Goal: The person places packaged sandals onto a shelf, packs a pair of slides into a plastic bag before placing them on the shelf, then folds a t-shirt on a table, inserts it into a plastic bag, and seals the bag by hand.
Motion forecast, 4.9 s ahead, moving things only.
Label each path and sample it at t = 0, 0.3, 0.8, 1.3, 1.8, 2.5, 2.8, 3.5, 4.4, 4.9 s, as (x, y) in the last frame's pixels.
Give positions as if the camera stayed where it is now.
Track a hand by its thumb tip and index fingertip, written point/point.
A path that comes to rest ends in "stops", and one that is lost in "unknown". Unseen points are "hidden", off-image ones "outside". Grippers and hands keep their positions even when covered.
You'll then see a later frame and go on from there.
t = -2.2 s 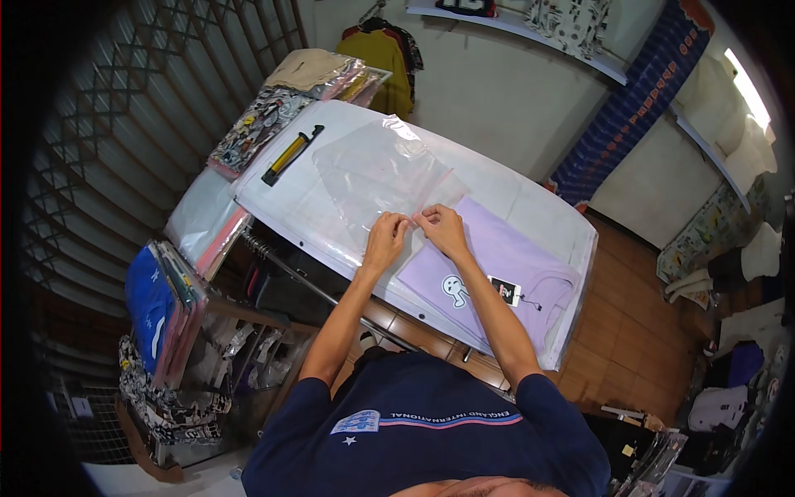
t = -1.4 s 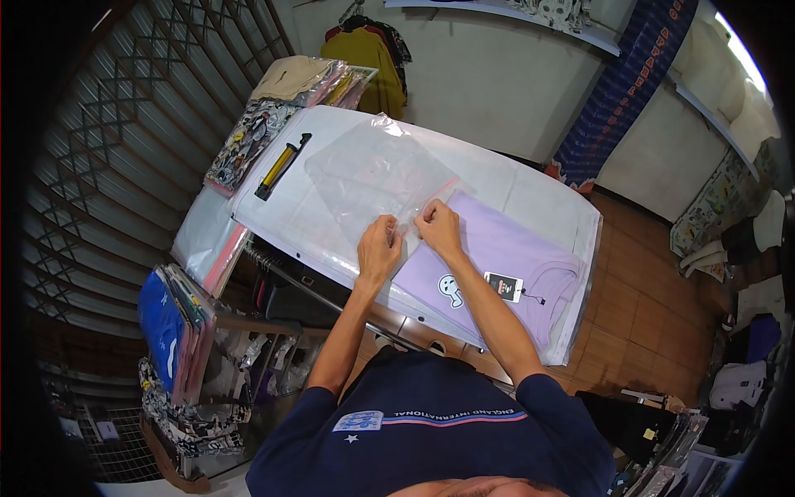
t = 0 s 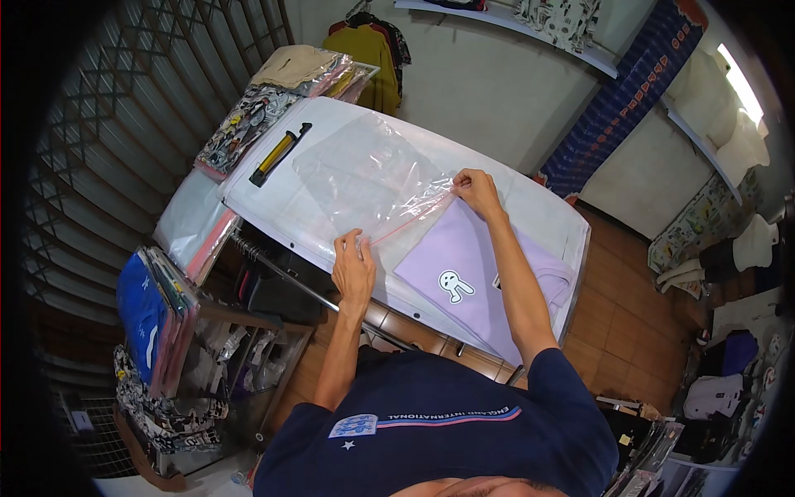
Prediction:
clear plastic bag with red strip: (370, 178) (372, 177) (383, 179) (377, 187) (368, 193) (365, 196) (362, 197) (359, 195) (381, 172) (396, 168)
left hand: (364, 244)/(358, 235) (375, 238)/(368, 223) (389, 253)/(382, 239) (387, 271)/(385, 268) (387, 277)/(384, 276) (387, 274)/(383, 272) (387, 274)/(383, 272) (390, 277)/(387, 277) (394, 238)/(383, 227) (409, 229)/(400, 217)
right hand: (454, 190)/(457, 183) (456, 184)/(462, 180) (473, 192)/(475, 189) (474, 195)/(474, 193) (414, 277)/(426, 268) (401, 277)/(406, 273) (398, 271)/(402, 268) (452, 184)/(449, 181) (470, 185)/(467, 180) (476, 191)/(478, 187)

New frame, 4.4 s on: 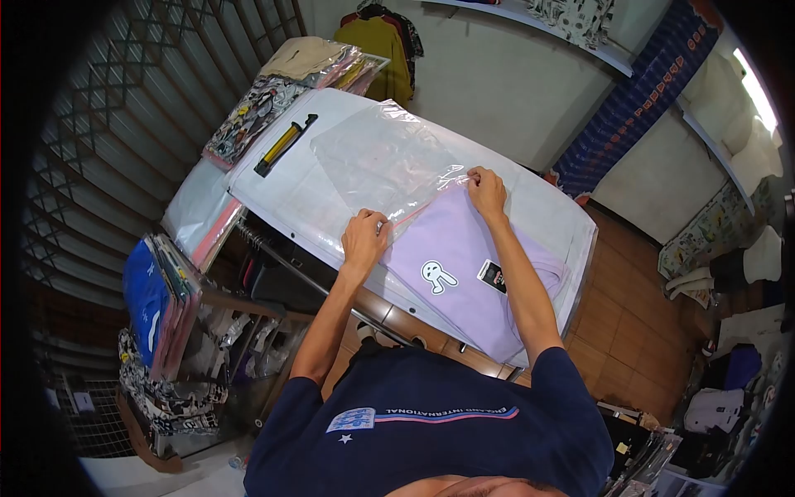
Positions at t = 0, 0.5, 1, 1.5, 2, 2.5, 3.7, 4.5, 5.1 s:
clear plastic bag with red strip: (383, 164) (398, 161) (394, 158) (396, 158) (405, 168) (387, 174) (366, 188) (391, 203) (420, 206)
left hand: (393, 231)/(383, 219) (409, 223)/(400, 210) (410, 210)/(407, 204) (406, 207)/(405, 200) (381, 231)/(376, 227) (378, 256)/(374, 249) (375, 265)/(371, 260) (402, 287)/(401, 280) (425, 299)/(425, 291)
right hand: (474, 180)/(471, 174) (480, 186)/(482, 182) (465, 178)/(482, 181) (470, 178)/(475, 175) (486, 196)/(492, 194) (478, 198)/(480, 196) (392, 258)/(395, 253) (491, 209)/(490, 205) (512, 226)/(514, 223)

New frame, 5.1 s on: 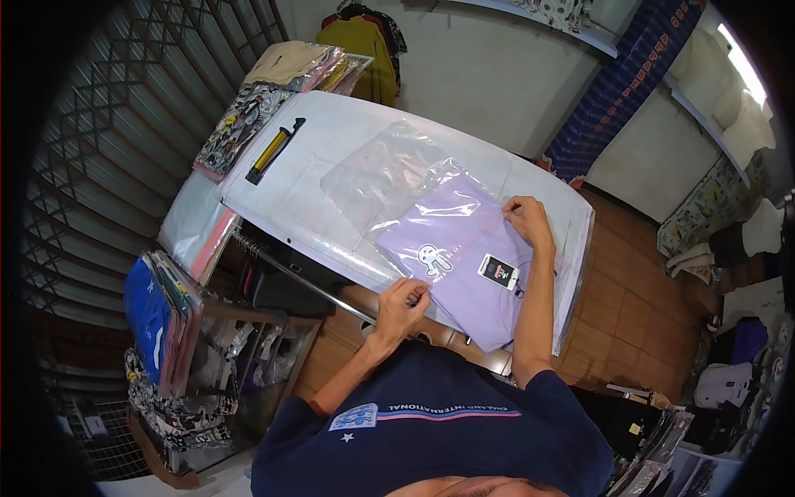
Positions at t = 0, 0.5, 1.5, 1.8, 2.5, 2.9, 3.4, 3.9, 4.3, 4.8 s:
folded lilac t-shirt: (465, 255) (440, 236) (438, 231) (413, 217) (365, 198) (399, 215) (387, 201) (368, 175) (355, 159) (366, 179)
clear plastic bag with red strip: (414, 201) (409, 180) (387, 181) (359, 175) (318, 171) (375, 163) (359, 157) (342, 157) (331, 154) (348, 174)
left hand: (426, 293)/(426, 286) (389, 259)/(388, 252) (390, 268)/(388, 261) (370, 259)/(367, 251) (327, 247)/(326, 240) (333, 241)/(335, 229) (332, 234)/(331, 219) (327, 234)/(325, 223) (321, 233)/(316, 224) (313, 255)/(307, 244)
right hand: (508, 214)/(509, 211) (494, 208)/(495, 205) (393, 230)/(407, 196) (365, 214)/(380, 185) (331, 189)/(348, 162) (384, 228)/(420, 201) (354, 213)/(368, 188) (337, 186)/(345, 164) (323, 171)/(331, 149) (359, 189)/(392, 169)

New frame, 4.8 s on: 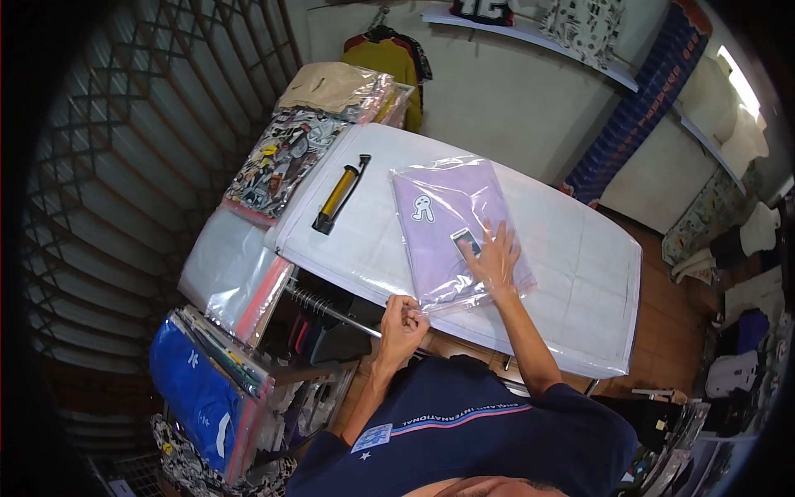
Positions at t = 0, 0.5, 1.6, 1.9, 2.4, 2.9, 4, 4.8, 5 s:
folded lilac t-shirt: (458, 231) (463, 224) (466, 228) (471, 242) (475, 268) stops
clear plastic bag with red strip: (458, 231) (467, 233) (471, 238) (472, 252) (473, 277) stops
left hand: (423, 318)/(416, 308) (421, 315)/(414, 305) (413, 304)/(400, 296) (399, 308)/(390, 299) (390, 321)/(381, 309) (389, 320)/(377, 311) (403, 324)/(387, 310) (410, 329)/(392, 312) (410, 329)/(393, 312)
right hand: (462, 244)/(490, 223) (433, 261)/(450, 228) (532, 290)/(528, 300) (526, 318)/(519, 327) (514, 358)/(507, 361) (515, 357)/(507, 363) (503, 356)/(497, 359) stops

